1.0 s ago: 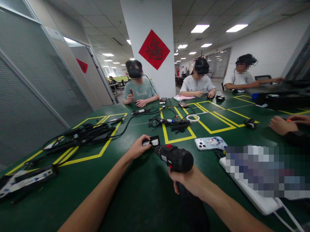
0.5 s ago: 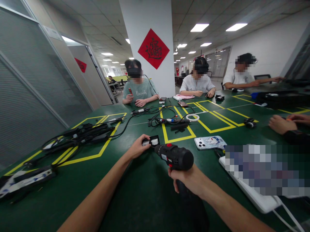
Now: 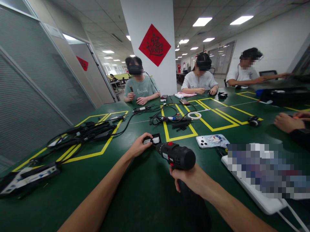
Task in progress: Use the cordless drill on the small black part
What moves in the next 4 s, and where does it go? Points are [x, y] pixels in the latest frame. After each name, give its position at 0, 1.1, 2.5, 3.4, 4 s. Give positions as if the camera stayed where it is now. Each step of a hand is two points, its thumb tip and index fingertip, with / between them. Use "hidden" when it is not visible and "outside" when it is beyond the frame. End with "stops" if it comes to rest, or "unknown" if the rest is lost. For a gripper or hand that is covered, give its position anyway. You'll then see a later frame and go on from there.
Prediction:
black and red cordless drill: [180, 159] [179, 158] [180, 158] [180, 158] [185, 155]

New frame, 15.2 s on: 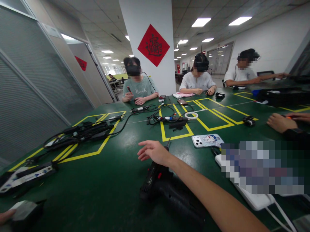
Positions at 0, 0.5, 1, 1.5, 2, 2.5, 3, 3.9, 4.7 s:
black and red cordless drill: [157, 181] [157, 181] [157, 181] [156, 179] [167, 158] [182, 148] [183, 153] [181, 154] [176, 160]
small black part with white label: hidden hidden [86, 179] [149, 141] stops
right hand: [146, 153]/[138, 145] [147, 153]/[138, 145] [146, 153]/[138, 144] [162, 196]/[159, 159] [168, 171]/[172, 142] [173, 157]/[170, 156] [174, 164]/[171, 166] [172, 165]/[170, 169] [168, 173]/[165, 172]

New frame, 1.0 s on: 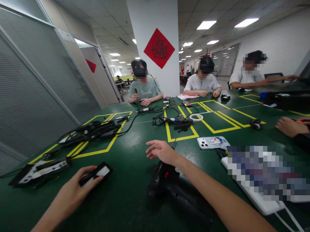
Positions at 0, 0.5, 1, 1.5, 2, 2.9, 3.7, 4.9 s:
black and red cordless drill: [163, 179] [162, 177] [174, 158] [189, 149] [189, 154] [187, 154] [183, 160] hidden
small black part with white label: [96, 175] [155, 141] stops
left hand: [98, 176]/[97, 168] [156, 143]/[157, 141] stops
right hand: [153, 153]/[146, 144] [168, 195]/[166, 159] [175, 170]/[178, 143] [180, 157]/[176, 156] [181, 164]/[178, 166] [179, 165]/[177, 168] [175, 172]/[172, 171] unknown

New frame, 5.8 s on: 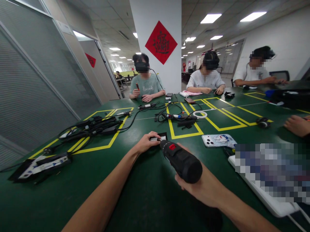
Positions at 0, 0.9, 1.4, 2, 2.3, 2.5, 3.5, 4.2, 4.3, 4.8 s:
black and red cordless drill: [184, 163] [189, 154] [189, 155] [190, 158] [192, 157] [192, 157] [188, 157] stops
right hand: [180, 180]/[177, 146] [182, 170]/[180, 171] [181, 169]/[179, 170] [182, 172]/[180, 172] [182, 170]/[180, 170] stops

